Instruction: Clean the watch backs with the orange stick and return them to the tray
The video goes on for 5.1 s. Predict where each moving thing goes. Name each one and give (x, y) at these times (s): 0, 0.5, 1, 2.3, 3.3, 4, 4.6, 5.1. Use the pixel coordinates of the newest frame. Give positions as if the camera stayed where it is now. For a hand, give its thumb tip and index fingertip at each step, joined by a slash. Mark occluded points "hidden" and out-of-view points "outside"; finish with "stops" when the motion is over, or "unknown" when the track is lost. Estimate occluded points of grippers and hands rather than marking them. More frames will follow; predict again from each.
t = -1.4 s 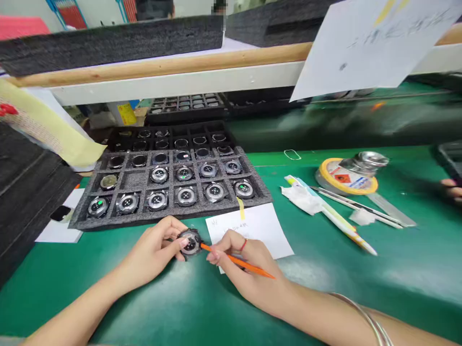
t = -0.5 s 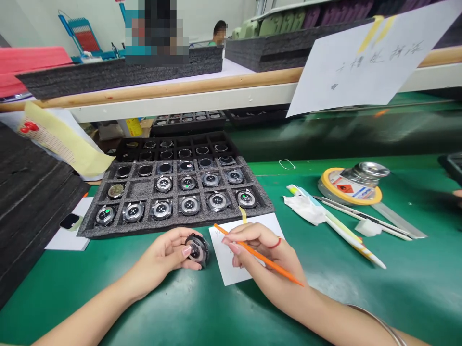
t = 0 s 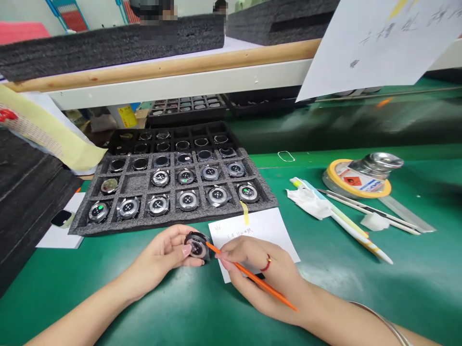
round black smartwatch body: (197, 248) (193, 252) (195, 250) (192, 253) (192, 256) stops
orange stick: (251, 276) (244, 279) (238, 293) (237, 276) (237, 268) (240, 268) (230, 262) (242, 270)
right hand: (229, 263)/(233, 276) (225, 266)/(226, 278) (220, 273)/(216, 291) (220, 266)/(220, 276) (218, 261)/(222, 272) (217, 259)/(223, 271) (216, 262)/(221, 273) (218, 259)/(225, 271)

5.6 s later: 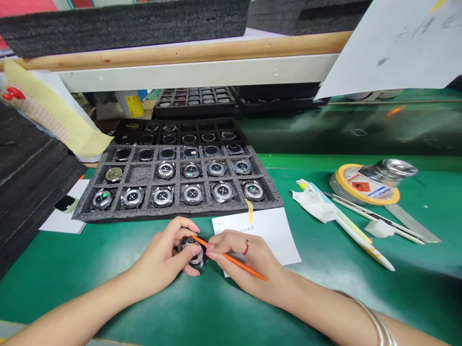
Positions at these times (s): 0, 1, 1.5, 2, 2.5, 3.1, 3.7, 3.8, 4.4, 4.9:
round black smartwatch body: (193, 251) (195, 251) (190, 247) (186, 238) (186, 241) (189, 242) (188, 243) (188, 242) (186, 243) (188, 246)
orange stick: (230, 258) (272, 223) (427, 168) outside outside (247, 239) (223, 240) (237, 250) (221, 242) (235, 252)
left hand: (204, 245)/(197, 235) (201, 246)/(197, 236) (198, 241)/(196, 233) (187, 233)/(189, 223) (195, 239)/(194, 231) (198, 245)/(201, 232) (200, 245)/(201, 238) (199, 244)/(199, 237) (199, 242)/(198, 236) (200, 246)/(199, 242)
right hand: (217, 258)/(224, 271) (245, 215)/(247, 214) (409, 146)/(373, 159) outside/(430, 165) outside/(430, 164) (215, 237)/(214, 238) (203, 239)/(207, 249) (211, 241)/(214, 251) (207, 240)/(212, 252) (210, 243)/(213, 253)

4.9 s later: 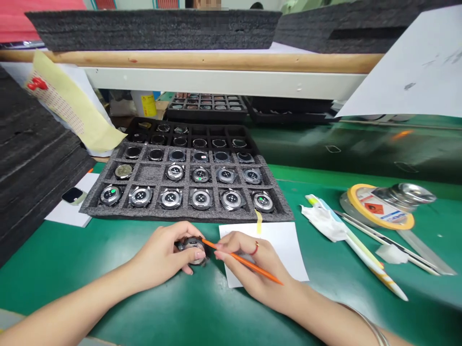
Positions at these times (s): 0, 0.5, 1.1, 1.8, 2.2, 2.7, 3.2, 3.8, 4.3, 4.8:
round black smartwatch body: (192, 250) (192, 249) (193, 249) (192, 249) (193, 250) (185, 240) (183, 242) (180, 243) (178, 239) (178, 247)
orange stick: (242, 260) (234, 259) (246, 273) (240, 275) (237, 282) (371, 251) (335, 255) (262, 262) (270, 239) (305, 208)
white and yellow toothbrush: (358, 246) (358, 246) (358, 246) (358, 246) (358, 246) (355, 228) (310, 235) (221, 247) (231, 228) (261, 199)
left hand: (204, 251)/(203, 246) (203, 250)/(202, 244) (203, 249)/(201, 243) (205, 247)/(201, 242) (207, 247)/(202, 241) (196, 235)/(192, 226) (193, 243)/(191, 228) (189, 228)/(188, 229) (186, 221)/(173, 230) (185, 229)/(190, 230)
right hand: (215, 248)/(218, 259) (218, 255)/(219, 263) (222, 258)/(225, 270) (214, 265)/(215, 278) (213, 277)/(216, 284) (354, 236)/(350, 236) unknown

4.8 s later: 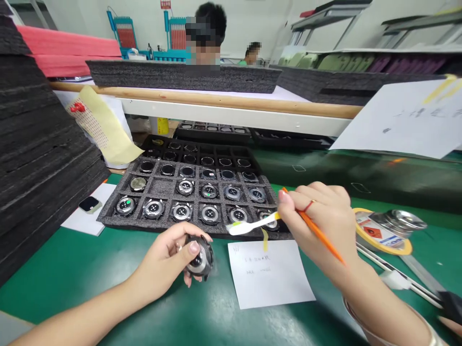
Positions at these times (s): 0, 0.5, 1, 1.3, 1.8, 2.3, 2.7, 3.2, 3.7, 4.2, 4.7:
round black smartwatch body: (199, 257) (206, 267) (205, 264) (205, 265) (206, 264) (206, 265) (205, 263) (204, 260) (205, 265) stops
orange stick: (314, 228) (303, 229) (300, 252) (302, 251) (298, 229) (305, 247) (297, 253) (295, 249) (297, 258) (302, 233) (316, 250)
white and yellow toothbrush: (274, 217) (268, 223) (262, 239) (264, 241) (266, 218) (269, 235) (260, 242) (258, 237) (260, 250) (268, 220) (272, 238)
left hand: (208, 240)/(206, 242) (219, 264)/(203, 255) (223, 266)/(206, 260) (222, 264)/(209, 263) (224, 265)/(213, 265) (219, 262)/(215, 264) (223, 265)/(216, 255) (216, 255)/(219, 253) (224, 268)/(217, 248) (224, 280)/(217, 264) (224, 279)/(224, 264)
right hand: (274, 195)/(288, 225) (265, 199)/(283, 228) (265, 202)/(284, 230) (264, 203)/(281, 231) (265, 201)/(283, 230) (270, 201)/(283, 231) (264, 206)/(280, 235) (256, 208)/(272, 236) (255, 213)/(271, 238) (265, 201)/(281, 230) (270, 202)/(287, 231)

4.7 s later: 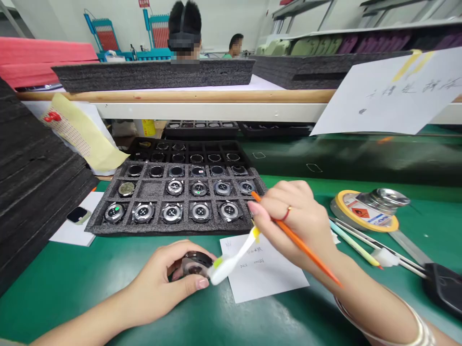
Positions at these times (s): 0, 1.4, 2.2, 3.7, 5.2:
round black smartwatch body: (196, 268) (203, 268) (208, 265) (198, 253) (195, 251)
orange stick: (297, 240) (283, 229) (292, 217) (300, 207) (232, 285)
white and yellow toothbrush: (255, 233) (247, 223) (257, 217) (319, 249) (319, 249)
left hand: (213, 279)/(214, 263) (205, 274)/(210, 251) (203, 276)/(209, 286) (209, 277)/(202, 237) (198, 246)/(204, 233)
right hand: (252, 197)/(270, 223) (249, 192)/(270, 219) (248, 195)/(271, 217) (269, 194)/(274, 209) (207, 260)/(202, 265)

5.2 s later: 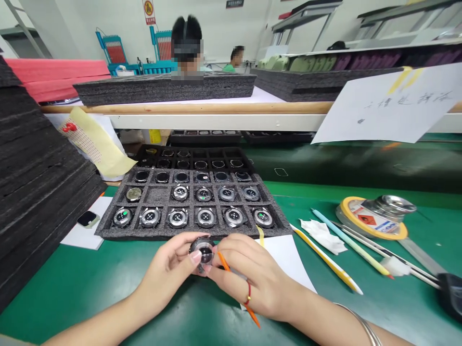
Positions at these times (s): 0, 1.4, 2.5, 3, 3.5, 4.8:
round black smartwatch body: (202, 255) (207, 272) stops
orange stick: (239, 289) outside (257, 298) (251, 288) (250, 287) (252, 302)
left hand: (205, 250)/(210, 237) (216, 272)/(215, 261) stops
right hand: (214, 264)/(209, 269) (453, 188)/(434, 207) (232, 281)/(232, 292) (233, 277)/(238, 292) (232, 278)/(238, 292) (232, 282)/(246, 305)

